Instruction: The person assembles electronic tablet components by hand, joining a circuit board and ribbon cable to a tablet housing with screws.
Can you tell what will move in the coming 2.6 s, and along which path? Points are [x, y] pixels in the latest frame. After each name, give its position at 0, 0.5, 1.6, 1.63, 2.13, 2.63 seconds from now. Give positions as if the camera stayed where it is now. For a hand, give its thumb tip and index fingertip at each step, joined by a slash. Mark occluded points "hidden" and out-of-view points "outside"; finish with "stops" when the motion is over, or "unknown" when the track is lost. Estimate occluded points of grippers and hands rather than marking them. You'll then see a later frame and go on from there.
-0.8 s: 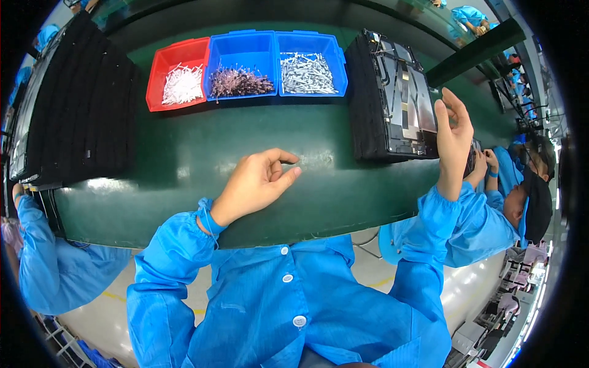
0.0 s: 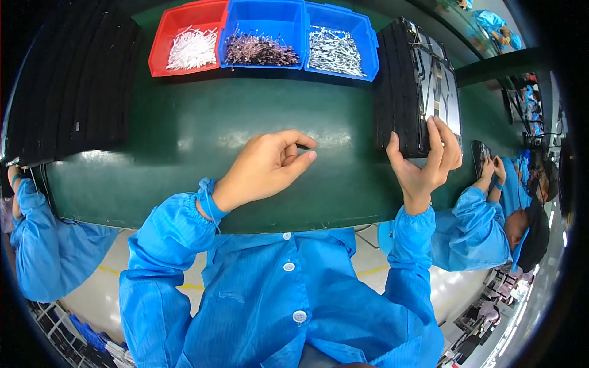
thin short wire: hidden hidden [261, 116] [267, 118] [281, 128] [282, 128]
left hand: [309, 158]/[311, 149] [273, 103]/[275, 95] [240, 98]/[246, 93] [250, 107]/[256, 101] [272, 132]/[276, 120] [277, 133]/[283, 114]
right hand: [400, 135]/[432, 120] [343, 165]/[352, 156] [293, 133]/[299, 111] [289, 135]/[296, 106] [286, 136]/[293, 128] [289, 138]/[297, 132]

